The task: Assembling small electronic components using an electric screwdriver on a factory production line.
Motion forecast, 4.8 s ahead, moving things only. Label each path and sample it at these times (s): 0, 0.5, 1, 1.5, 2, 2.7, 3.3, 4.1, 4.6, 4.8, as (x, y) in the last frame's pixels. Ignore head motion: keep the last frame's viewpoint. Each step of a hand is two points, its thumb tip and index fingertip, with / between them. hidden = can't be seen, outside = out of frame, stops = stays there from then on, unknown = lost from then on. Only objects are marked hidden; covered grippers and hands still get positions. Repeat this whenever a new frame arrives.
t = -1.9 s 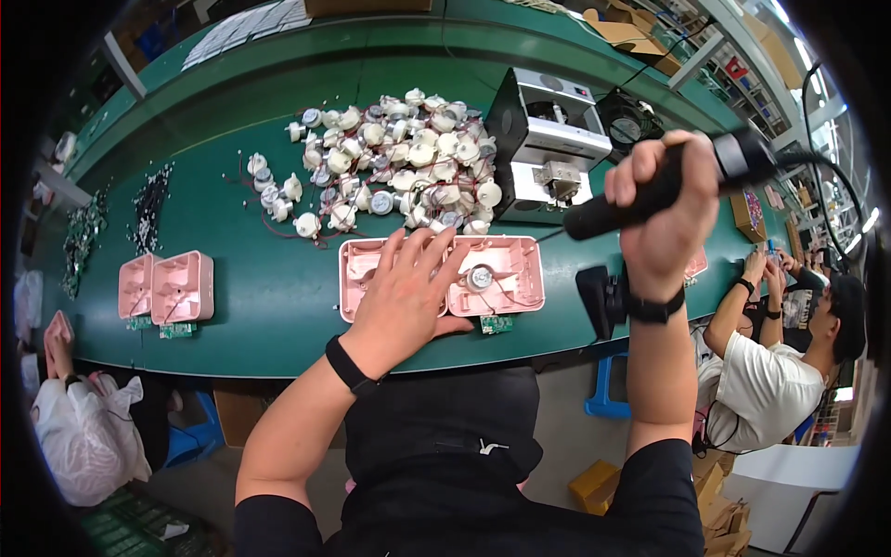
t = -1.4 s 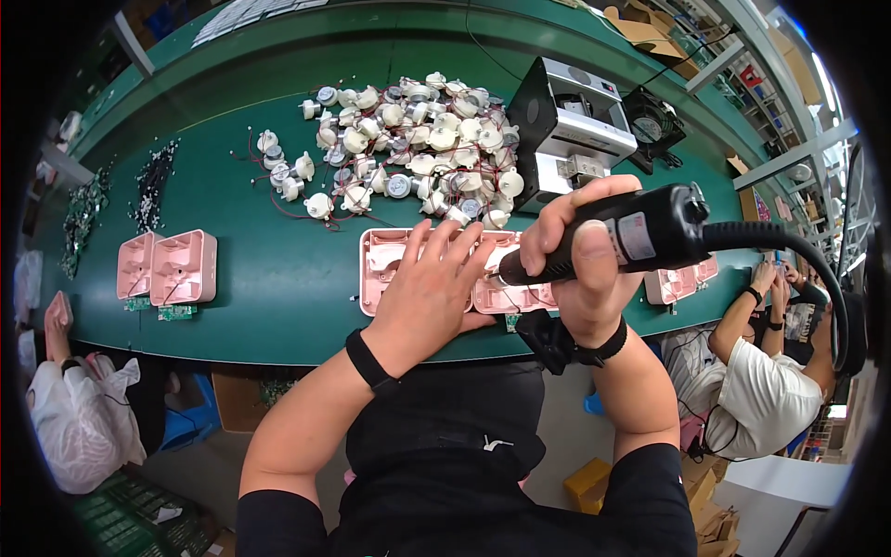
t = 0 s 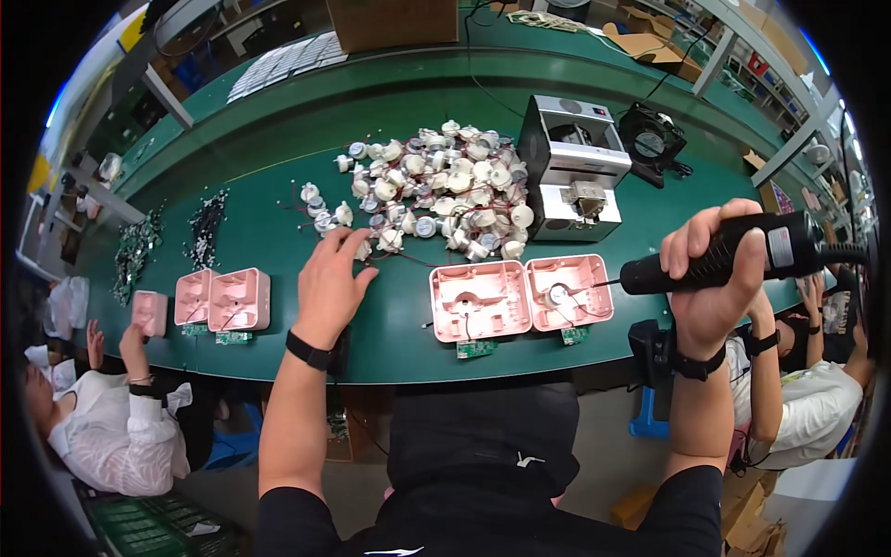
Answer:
black electric screwdriver: (724, 253) (694, 316) (661, 337) (614, 321) (573, 319) (561, 353) (562, 320) (676, 339) (582, 252) (550, 245)
small white geared motor: (361, 248) (351, 213) (350, 222) (416, 272) (473, 331) (468, 365) (465, 387) (464, 304) (462, 298) (456, 299)
left hand: (368, 266)/(363, 238) (372, 218)/(360, 203) (377, 207)/(386, 206) (477, 259)/(463, 244) (508, 324)/(504, 295) (475, 402)/(484, 378) (468, 399)/(477, 366) (459, 314)/(464, 294) stops
right hand: (760, 236)/(722, 208) (745, 319)/(716, 274) (735, 346)/(702, 286) (631, 308)/(586, 251) (570, 340)/(523, 319) (524, 404)/(519, 370) (520, 331)/(511, 336) (641, 336)/(648, 296) (533, 249)/(550, 217) (499, 242)/(517, 216)

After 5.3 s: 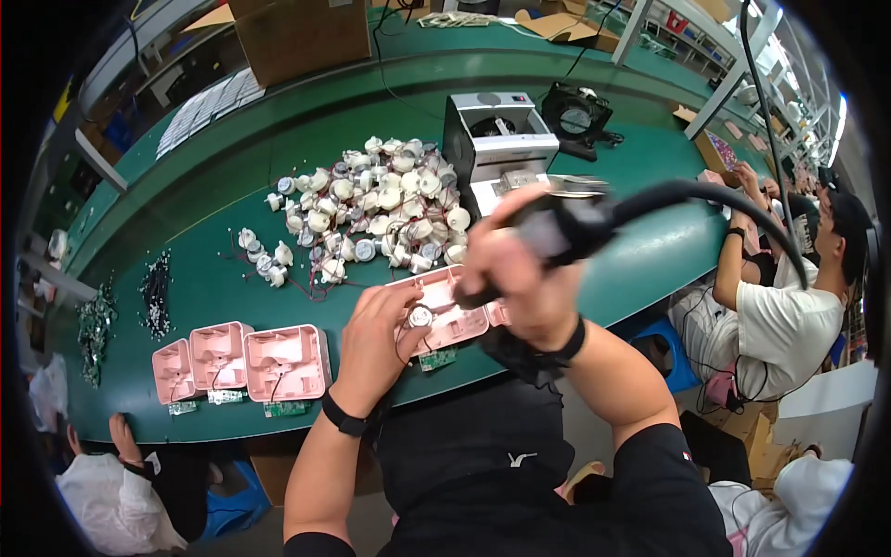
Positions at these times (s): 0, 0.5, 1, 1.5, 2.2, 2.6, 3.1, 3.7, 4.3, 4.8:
black electric screwdriver: (536, 248) (602, 128) (479, 259) (433, 262) (610, 317) (664, 275) (692, 275) (587, 326) (619, 233) (620, 215)
pink plastic housing: (497, 309) (497, 309) (497, 309) (497, 309) (536, 279) (633, 243) (690, 201) stops
pink plastic housing: (437, 309) (437, 307) (429, 310) (418, 313) (458, 302) (594, 256) (661, 198) stops
pink plastic housing: (287, 363) (287, 363) (287, 363) (287, 363) (287, 363) (287, 363) (287, 363) (293, 359) (459, 314) (495, 301)
pink plastic housing: (220, 355) (220, 355) (220, 355) (220, 355) (220, 355) (220, 355) (220, 355) (218, 354) (356, 329) (402, 314)
small white geared motor: (419, 316) (422, 316) (423, 313) (428, 313) (437, 313) (555, 275) (603, 237) (646, 201) stops
left hand: (426, 330)/(421, 298) (428, 325)/(385, 283) (432, 322)/(390, 276) (435, 324)/(391, 276) (429, 352)/(398, 318) (555, 325)/(531, 278) (514, 344)/(499, 291) (265, 368)/(243, 359) (417, 327)/(398, 339) (299, 282)/(278, 265)
right hand: (490, 235)/(497, 211) (592, 90)/(584, 104) (445, 262)/(446, 219) (381, 279)/(397, 244) (583, 287)/(587, 285) (647, 254)/(645, 260) (695, 227)/(690, 237) (567, 315)/(563, 308) (604, 212)/(606, 204) (618, 190)/(616, 185)

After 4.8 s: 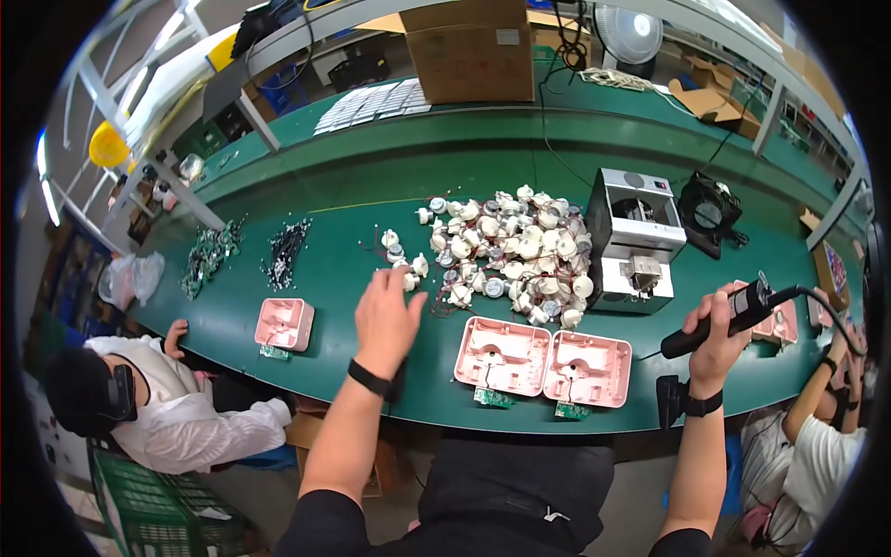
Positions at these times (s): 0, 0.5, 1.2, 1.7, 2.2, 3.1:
black electric screwdriver: (716, 319) (725, 318) (716, 311) (716, 309) (718, 308) (728, 229)
small white geared motor: (408, 281) (390, 299) (495, 353) (552, 386) (576, 378) (574, 366)
left hand: (423, 295)/(409, 275) (402, 307)/(398, 294) (490, 350)/(503, 343) (549, 399)/(561, 378) (572, 390)/(574, 366) (568, 371)/(575, 339)
right hand: (720, 295)/(720, 289) (735, 291)/(729, 292) (711, 282)/(711, 282) (704, 282)/(707, 284) (703, 282)/(708, 286) (720, 189)/(715, 202)

